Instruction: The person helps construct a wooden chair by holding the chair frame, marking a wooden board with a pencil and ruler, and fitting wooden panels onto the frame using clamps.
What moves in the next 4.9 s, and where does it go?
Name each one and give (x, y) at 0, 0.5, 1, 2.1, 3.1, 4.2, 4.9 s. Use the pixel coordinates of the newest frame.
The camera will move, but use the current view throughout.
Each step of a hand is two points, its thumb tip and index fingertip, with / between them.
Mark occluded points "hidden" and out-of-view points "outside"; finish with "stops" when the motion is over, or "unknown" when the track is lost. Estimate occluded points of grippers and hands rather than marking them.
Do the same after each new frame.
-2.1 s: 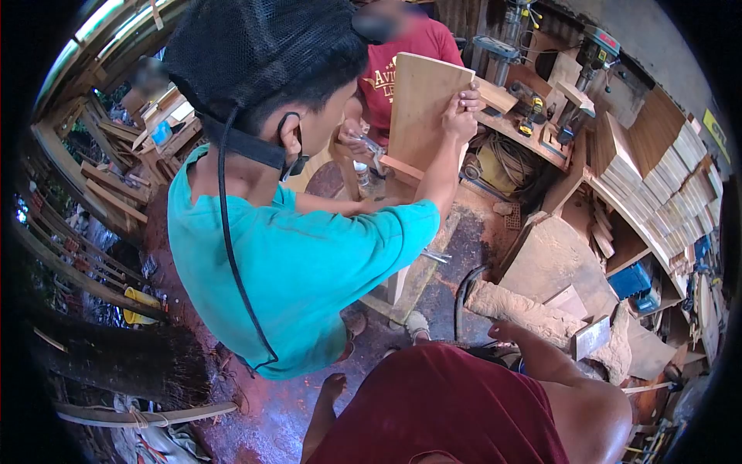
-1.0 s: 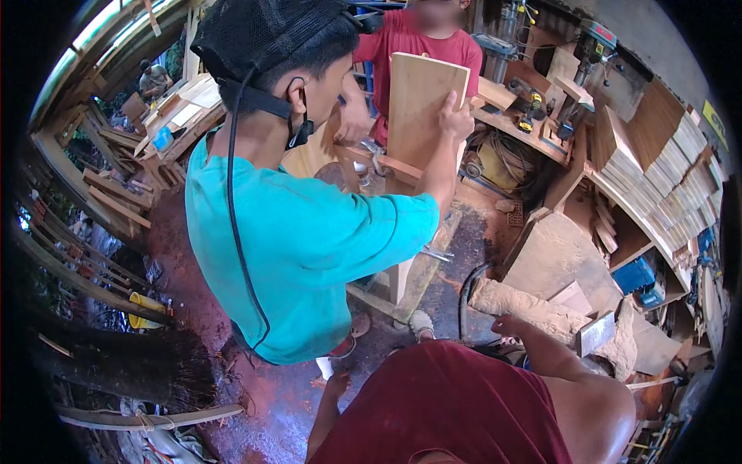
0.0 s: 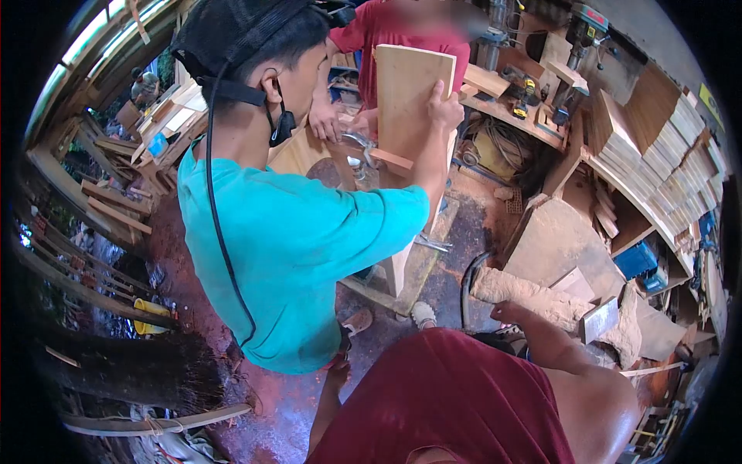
left hand: (349, 362)/(351, 360) (348, 369)/(348, 363) (347, 370)/(347, 365) (351, 370)/(351, 363) (368, 354)/(365, 344) (447, 285)/(439, 268) (394, 277)/(391, 278)
right hand: (493, 314)/(494, 313) (492, 320)/(493, 321) (492, 320)/(493, 322) (495, 322)/(496, 324) (506, 294)/(507, 294) (528, 278)/(519, 268) (543, 289)/(539, 285)

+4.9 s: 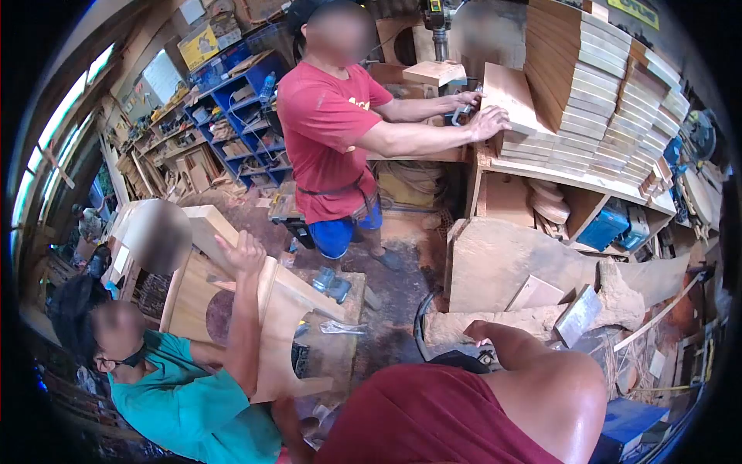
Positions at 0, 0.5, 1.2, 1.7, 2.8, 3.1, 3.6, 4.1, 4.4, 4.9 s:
left hand: (288, 398)/(288, 398) (283, 397)/(276, 394) (279, 398)/(271, 392) (276, 397)/(269, 393) (273, 405)/(264, 397) stops
right hand: (476, 341)/(470, 337) (464, 334)/(460, 325) (453, 327)/(445, 328) (453, 321)/(446, 324) (432, 342)/(425, 344) (426, 355)/(424, 355) (428, 365)/(418, 364) (422, 359)/(419, 358) (425, 363)/(422, 359) (437, 357)/(428, 355)

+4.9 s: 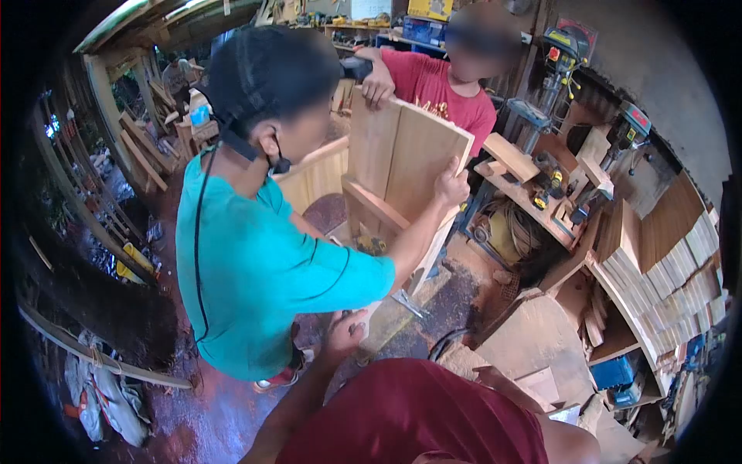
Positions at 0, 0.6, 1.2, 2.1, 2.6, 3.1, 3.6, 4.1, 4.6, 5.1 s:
left hand: (361, 325)/(363, 311) (360, 325)/(363, 311) (360, 323)/(363, 310) (359, 323)/(362, 308) (365, 329)/(366, 312) (373, 333)/(371, 317) (369, 333)/(364, 318) (372, 338)/(367, 322) (371, 365)/(368, 350) (360, 311)/(346, 295)
right hand: (478, 372)/(470, 367) (476, 375)/(468, 371) (474, 376)/(469, 367) (476, 370)/(469, 365) (477, 373)/(470, 367) (473, 376)/(468, 372) (479, 368)/(480, 376) (478, 357)/(479, 360) (479, 358)/(482, 360) (487, 362)/(488, 365)

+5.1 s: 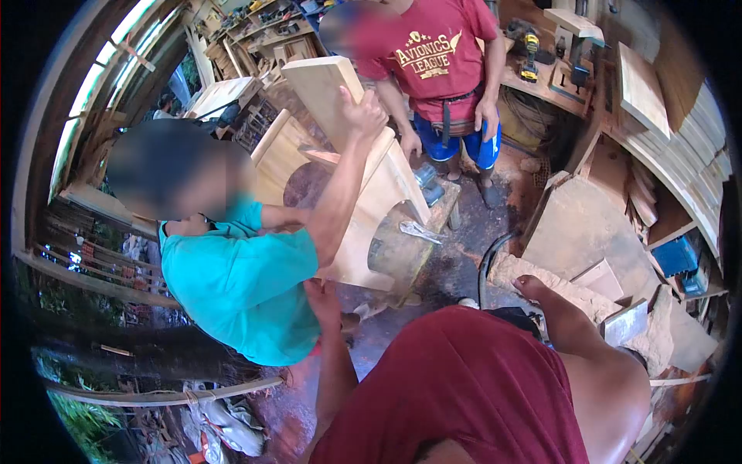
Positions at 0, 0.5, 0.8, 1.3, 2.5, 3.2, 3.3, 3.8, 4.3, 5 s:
left hand: (331, 277)/(315, 267) (340, 269)/(330, 265) (340, 272)/(329, 268) (342, 275)/(325, 266) (325, 270)/(320, 261) (333, 273)/(327, 260) (333, 273)/(327, 266) (334, 268)/(322, 261) (339, 267)/(328, 260) (336, 286)/(327, 278)
right hand: (513, 279)/(518, 280) (529, 269)/(535, 270) (532, 273)/(538, 274) (523, 264)/(528, 266) (478, 296)/(485, 299) (465, 307)/(473, 309) (443, 272)/(445, 269) (638, 318)/(596, 307) (607, 202)/(605, 193) (707, 264)/(710, 265)

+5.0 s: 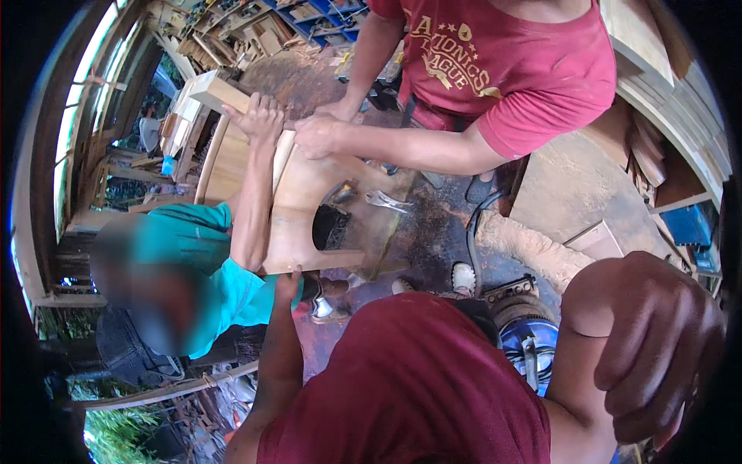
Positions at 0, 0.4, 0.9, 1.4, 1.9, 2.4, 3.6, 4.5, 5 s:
left hand: (303, 275)/(295, 267) (336, 287)/(334, 287) (336, 292)/(336, 289) (333, 273)/(331, 285) (322, 273)/(322, 282) (323, 276)/(323, 284) (383, 299)/(381, 296) (373, 296)/(374, 291) (346, 294)/(347, 288)

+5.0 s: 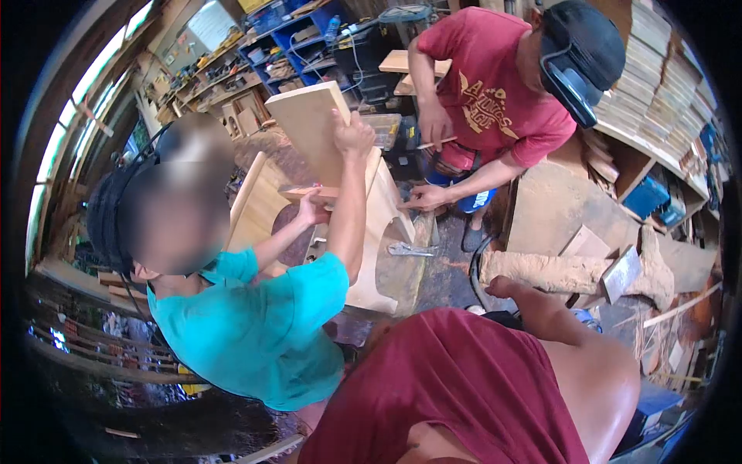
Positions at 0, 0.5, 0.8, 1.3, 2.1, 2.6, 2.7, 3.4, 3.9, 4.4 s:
left hand: (400, 333)/(398, 328) (399, 331)/(395, 325) (400, 334)/(395, 328) (351, 309)/(327, 306) (364, 284)/(343, 282) (364, 284)/(344, 283) (364, 284)/(343, 283) (363, 284)/(347, 283) (362, 290)/(353, 289) (357, 298)/(344, 296)
right hand: (487, 289)/(494, 290) (501, 289)/(507, 291) (507, 286)/(510, 285) (516, 278)/(520, 278) (528, 272)/(534, 274) (530, 270)/(536, 276) (530, 271)/(537, 277) (534, 283)/(532, 281) (512, 277)/(519, 275) (397, 193)/(390, 175)

